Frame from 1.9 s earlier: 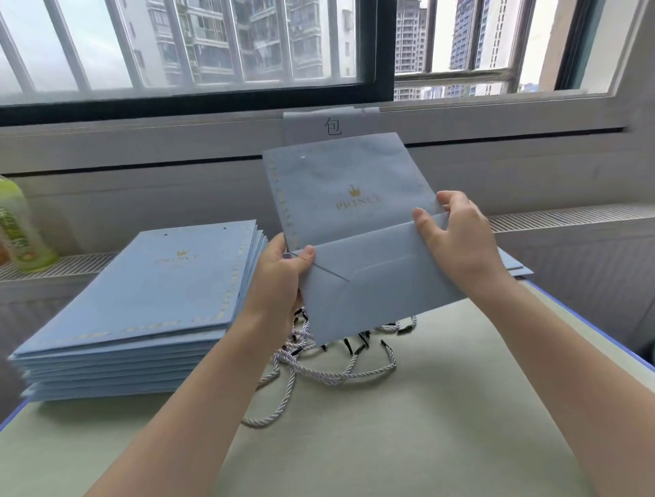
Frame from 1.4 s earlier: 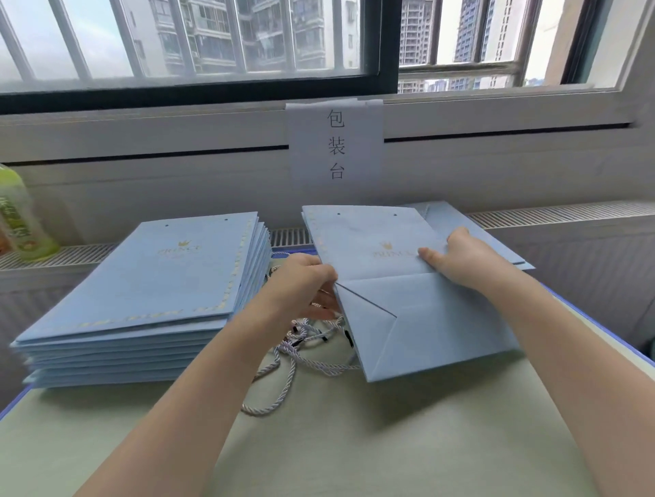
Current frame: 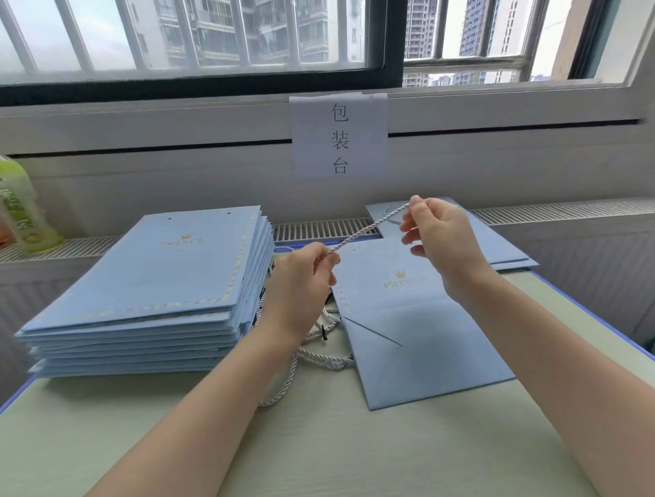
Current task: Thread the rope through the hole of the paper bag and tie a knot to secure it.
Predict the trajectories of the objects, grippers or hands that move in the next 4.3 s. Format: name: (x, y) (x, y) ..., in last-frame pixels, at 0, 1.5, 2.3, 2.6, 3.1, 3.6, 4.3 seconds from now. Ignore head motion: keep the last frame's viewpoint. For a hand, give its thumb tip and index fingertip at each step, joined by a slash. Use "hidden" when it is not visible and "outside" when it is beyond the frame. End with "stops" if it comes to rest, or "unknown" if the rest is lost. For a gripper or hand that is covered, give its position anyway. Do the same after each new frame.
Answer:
light blue PRINCE paper bag: (414, 313) (445, 352) (434, 355) (435, 354) stops
silver twisted rope with black tips: (379, 221) (425, 301) (383, 253) (385, 272) (359, 264) (361, 272) (535, 329)
left hand: (333, 252)/(337, 264) (323, 296)/(334, 308) (332, 274)/(326, 264) (332, 292)/(328, 251) (338, 273)/(334, 260) (340, 271)/(337, 256) (341, 260)/(340, 244)
right hand: (413, 197)/(401, 220) (472, 256)/(475, 263) (395, 250)/(400, 261) (394, 264)/(403, 267) (365, 258)/(364, 260) (366, 265)/(364, 268) (348, 260)/(358, 267)

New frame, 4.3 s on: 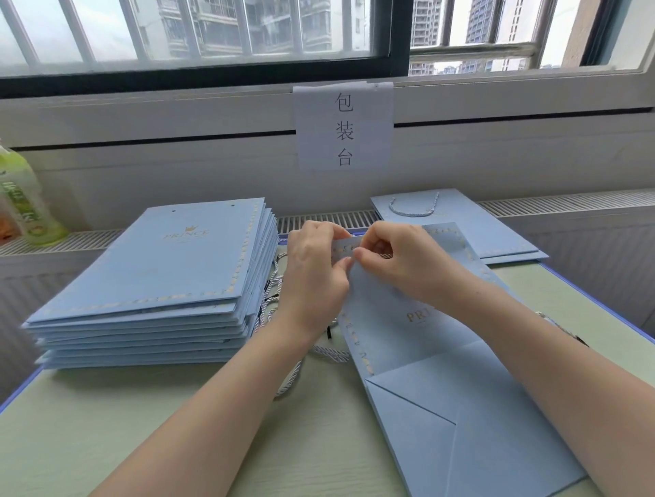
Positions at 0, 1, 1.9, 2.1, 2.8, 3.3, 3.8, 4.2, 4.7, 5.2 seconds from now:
light blue PRINCE paper bag: (448, 346) (446, 345) (441, 348) (440, 348) (438, 346) (441, 345) (430, 341) (429, 347) (429, 344) (434, 348)
silver twisted rope with black tips: (548, 321) (461, 302) (541, 315) (539, 310) (529, 308) (376, 255) (358, 258) (374, 235) (390, 228) (378, 314)
left hand: (347, 252)/(346, 235) (343, 256)/(343, 240) (353, 251)/(340, 243) (352, 250)/(338, 247) (360, 254)/(352, 254) (359, 256)/(365, 247) (334, 248)/(341, 233) (322, 261)/(328, 248) (370, 255)/(367, 258) (340, 262)/(347, 255)
right hand: (354, 251)/(364, 259) (367, 251)/(371, 258) (351, 254)/(357, 239) (351, 254)/(355, 240) (354, 251)/(351, 235) (349, 256)/(350, 234) (363, 259)/(364, 245) (409, 215)/(393, 214) (388, 219)/(378, 220) (433, 241)/(401, 238)

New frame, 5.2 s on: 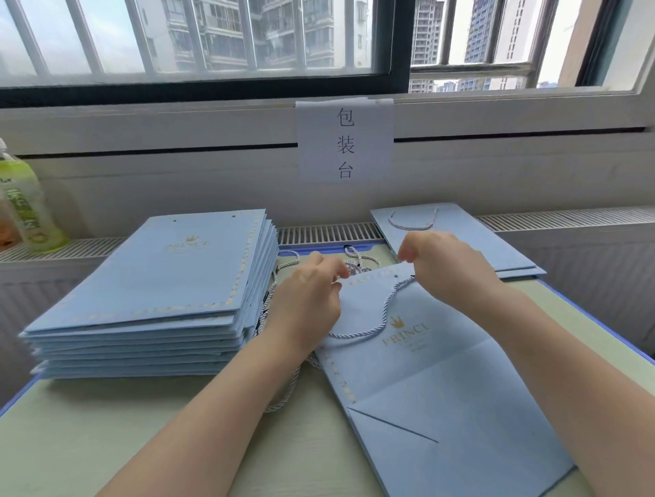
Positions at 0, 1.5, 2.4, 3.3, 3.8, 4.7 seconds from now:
light blue PRINCE paper bag: (432, 364) (430, 398) (417, 393) stops
silver twisted rope with black tips: (377, 328) (368, 374) (363, 370) (361, 371) (366, 363) (356, 365)
left hand: (339, 275)/(346, 268) (354, 294)/(348, 284) (335, 291)/(327, 288) (349, 280)/(334, 270) (352, 274)/(344, 264) (356, 275)/(372, 265)
right hand: (432, 256)/(400, 252) (358, 297)/(369, 294) (393, 287)/(372, 280) (362, 274)/(357, 276) (365, 277)/(362, 253) (369, 272)/(368, 256)

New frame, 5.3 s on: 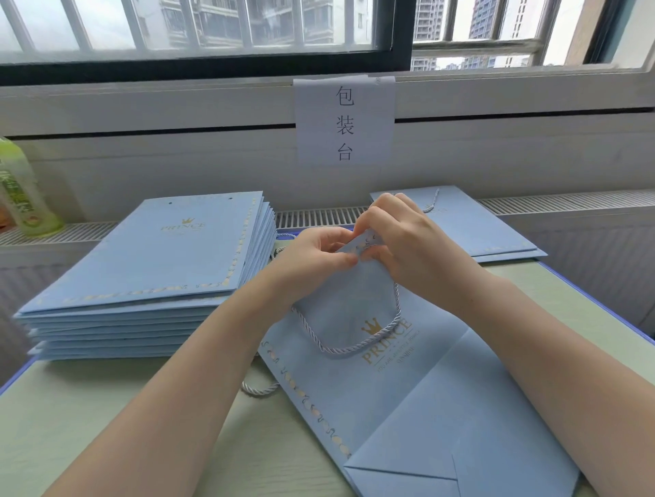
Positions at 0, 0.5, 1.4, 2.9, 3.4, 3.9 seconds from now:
light blue PRINCE paper bag: (420, 377) (425, 376) (427, 358) (382, 257) (389, 188) (348, 146)
silver twisted rope with black tips: (356, 348) (357, 350) (373, 330) (381, 234) (344, 198) (317, 182)
left hand: (353, 257)/(371, 247) (355, 254)/(376, 246) (340, 247)/(345, 236) (302, 222)/(304, 223) (326, 225)/(339, 245) (368, 200)/(375, 188)
right hand: (367, 251)/(362, 233) (364, 247)/(361, 227) (396, 216)/(392, 210) (485, 209)/(478, 192) unknown

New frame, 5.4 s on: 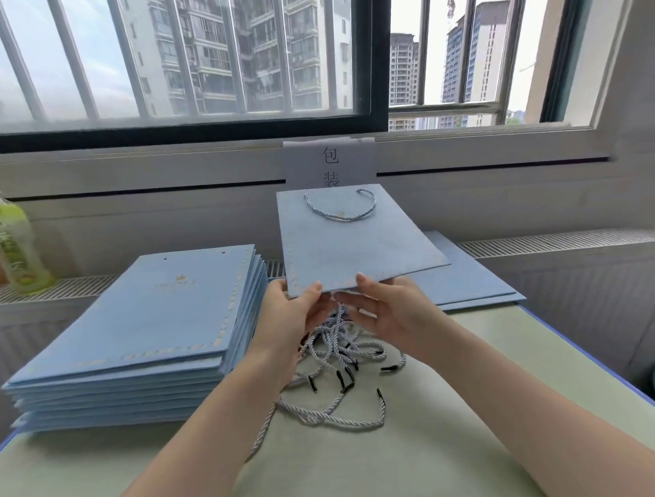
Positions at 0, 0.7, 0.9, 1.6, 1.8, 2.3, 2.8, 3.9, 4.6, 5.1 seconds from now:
light blue PRINCE paper bag: (348, 234) (433, 262) (434, 263) (417, 282) stops
light blue PRINCE paper bag: (159, 307) (159, 307) (159, 307) (159, 307) (159, 307) (159, 307) (154, 313) (386, 338) (424, 388) (449, 404)
silver twisted rope with black tips: hidden hidden hidden hidden (336, 320) (357, 269) (348, 320) hidden (363, 267) (365, 272)
left hand: (319, 282)/(314, 278) (329, 330)/(321, 318) (331, 329)/(323, 319) (322, 330)/(320, 327) (322, 306)/(321, 307) (258, 291)/(239, 271) (217, 300)/(226, 296) (305, 294)/(276, 286) (310, 328)/(318, 309) (340, 293)/(348, 310)
right hand: (351, 275)/(346, 281) (453, 279)/(443, 288) (454, 279)/(452, 286) (402, 281)/(391, 279) (326, 326)/(320, 315) (355, 273)/(347, 284) (349, 291)/(327, 296) (423, 270)/(425, 288) (374, 259)/(362, 257) (373, 263)/(368, 267)

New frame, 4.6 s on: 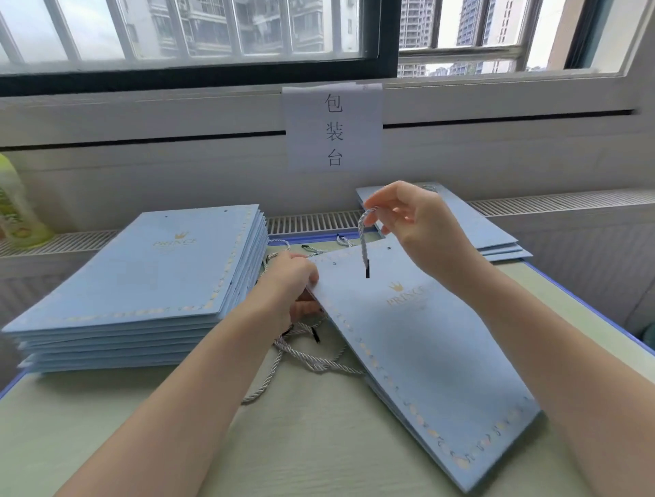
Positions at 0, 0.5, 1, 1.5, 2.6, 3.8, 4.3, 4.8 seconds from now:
light blue PRINCE paper bag: (425, 338) (449, 352) (446, 349) (451, 354) (446, 360) (445, 372) (447, 375) (449, 378)
silver twisted rope with black tips: (366, 217) (369, 224) (344, 268) (349, 274) (450, 325) (389, 241) (399, 304) (390, 353)
left hand: (311, 280)/(319, 262) (342, 245)/(350, 262) (337, 263)/(335, 261) (327, 262)/(330, 268) (327, 272)/(339, 272) (340, 279)/(325, 287) (339, 284)/(347, 274) (361, 295)/(340, 281)
right hand: (378, 209)/(366, 206) (377, 215)/(372, 218) (348, 262)/(344, 264) (351, 263)/(349, 266) (341, 272)/(345, 254) (409, 204)/(420, 216) (398, 259)/(369, 268) (346, 293)/(353, 288)

